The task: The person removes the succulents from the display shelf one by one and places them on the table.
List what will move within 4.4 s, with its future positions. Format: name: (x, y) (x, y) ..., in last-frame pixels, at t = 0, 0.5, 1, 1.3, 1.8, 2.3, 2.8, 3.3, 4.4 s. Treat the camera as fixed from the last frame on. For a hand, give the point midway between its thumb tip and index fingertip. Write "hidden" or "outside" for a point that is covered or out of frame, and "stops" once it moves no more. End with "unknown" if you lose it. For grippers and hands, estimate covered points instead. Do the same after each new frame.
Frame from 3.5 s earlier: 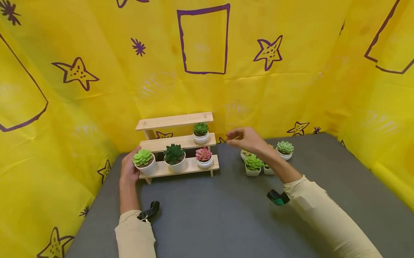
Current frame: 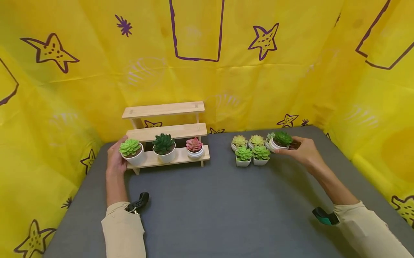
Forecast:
green succulent in ribbed white pot: (281, 142) (280, 155) stops
right hand: (279, 145) (283, 157) (279, 155) (284, 150) (257, 138) (221, 139) (202, 144) (194, 150) (195, 152)

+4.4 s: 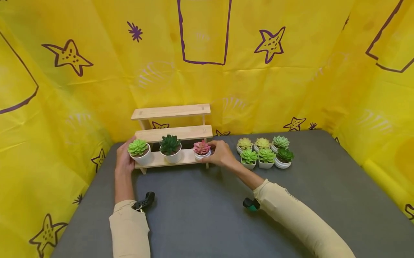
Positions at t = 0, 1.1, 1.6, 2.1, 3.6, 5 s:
pink succulent in ribbed white pot: (202, 150) (250, 169) (251, 178) stops
right hand: (201, 153) (249, 172) (250, 181) (252, 177) (178, 154) (174, 154)

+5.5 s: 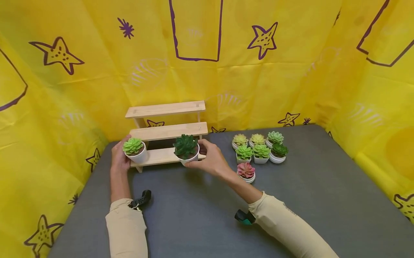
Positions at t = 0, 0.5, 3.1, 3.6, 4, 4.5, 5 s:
dark green succulent in round white pot: (186, 150) (203, 149) (266, 167) stops
right hand: (185, 155) (202, 155) (275, 163) (218, 161) (183, 161) (148, 153) (135, 154)

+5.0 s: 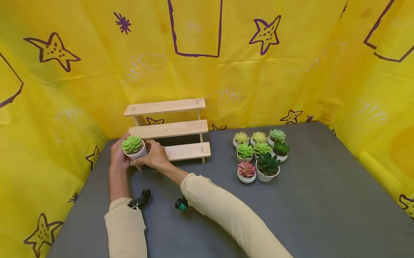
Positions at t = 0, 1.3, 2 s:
light green succulent in round white pot: (134, 148) (193, 149) hidden
right hand: (134, 152) (192, 152) unknown

